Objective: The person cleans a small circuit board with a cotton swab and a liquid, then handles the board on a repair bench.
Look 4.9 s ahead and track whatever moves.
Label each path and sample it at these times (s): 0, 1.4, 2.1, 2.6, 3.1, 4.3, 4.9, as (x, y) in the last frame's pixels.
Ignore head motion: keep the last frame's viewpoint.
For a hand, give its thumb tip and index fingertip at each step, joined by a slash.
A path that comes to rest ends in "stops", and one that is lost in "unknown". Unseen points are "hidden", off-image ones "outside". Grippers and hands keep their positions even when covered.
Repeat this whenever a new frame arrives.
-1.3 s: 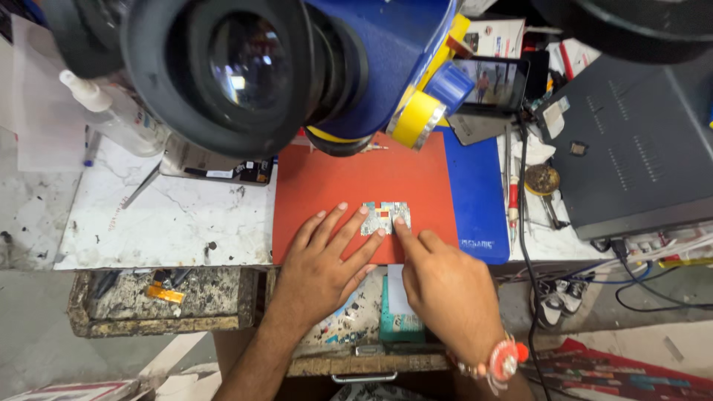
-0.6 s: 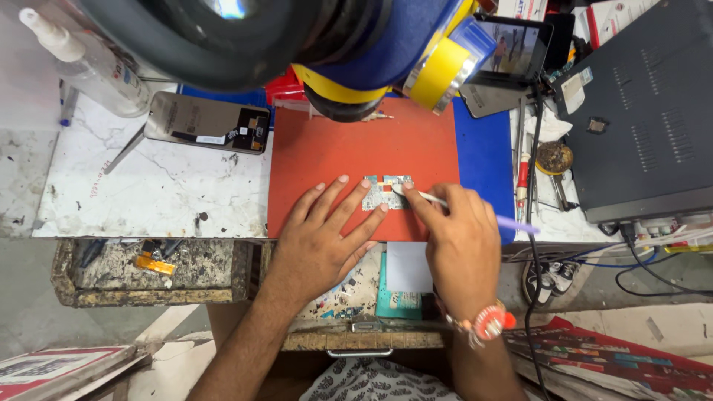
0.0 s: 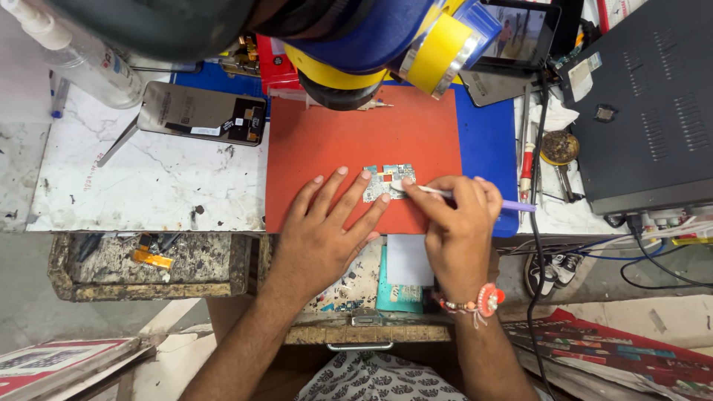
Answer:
small circuit board: (389, 183) (404, 183) stops
purple and white toothbrush: (462, 197) (481, 181) (476, 182) (498, 186) (496, 205) (544, 87) (539, 78)
red-orange work mat: (364, 160) (386, 156) (383, 149) (382, 154) (386, 149) stops
left hand: (377, 239)/(384, 198) (391, 223)/(388, 196) (388, 214)/(391, 180) (379, 172)/(321, 121) (395, 178)/(341, 115) (380, 168)/(333, 122) (377, 172)/(334, 126)
right hand: (436, 209)/(408, 183) (452, 189)/(432, 169) (446, 188)/(427, 168) (472, 186)/(461, 158) (473, 201)/(462, 171) (489, 92)/(506, 92) (490, 82)/(483, 70)

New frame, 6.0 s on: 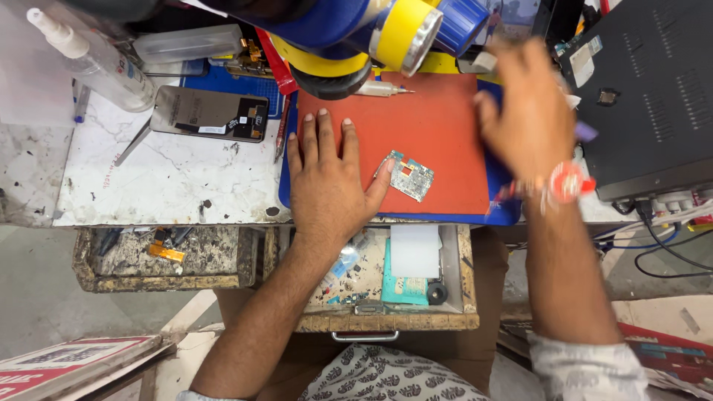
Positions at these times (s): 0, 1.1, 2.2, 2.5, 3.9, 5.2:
purple and white toothbrush: (540, 116) hidden (471, 164) stops
left hand: (387, 163)/(341, 123) (384, 164)/(341, 125) (391, 198)/(377, 149) (388, 199)/(382, 178) (384, 197)/(381, 135) (383, 197)/(383, 169)
right hand: (478, 99)/(494, 45) (473, 104)/(508, 33) (430, 183)/(403, 177) (433, 193)/(406, 185) (438, 183)/(411, 181) (439, 181)/(417, 184)

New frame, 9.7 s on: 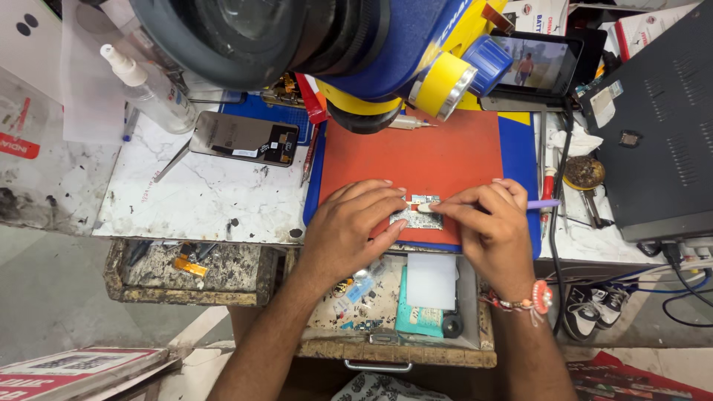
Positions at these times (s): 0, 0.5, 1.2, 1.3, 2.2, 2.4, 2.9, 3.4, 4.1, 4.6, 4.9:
right hand: (459, 214)/(437, 208) (459, 210)/(440, 212) (459, 219)/(432, 216) (467, 215)/(439, 209) (458, 218)/(436, 221) (462, 220)/(435, 218) (460, 217)/(433, 218) (456, 220)/(432, 221) (461, 213)/(436, 215) stops

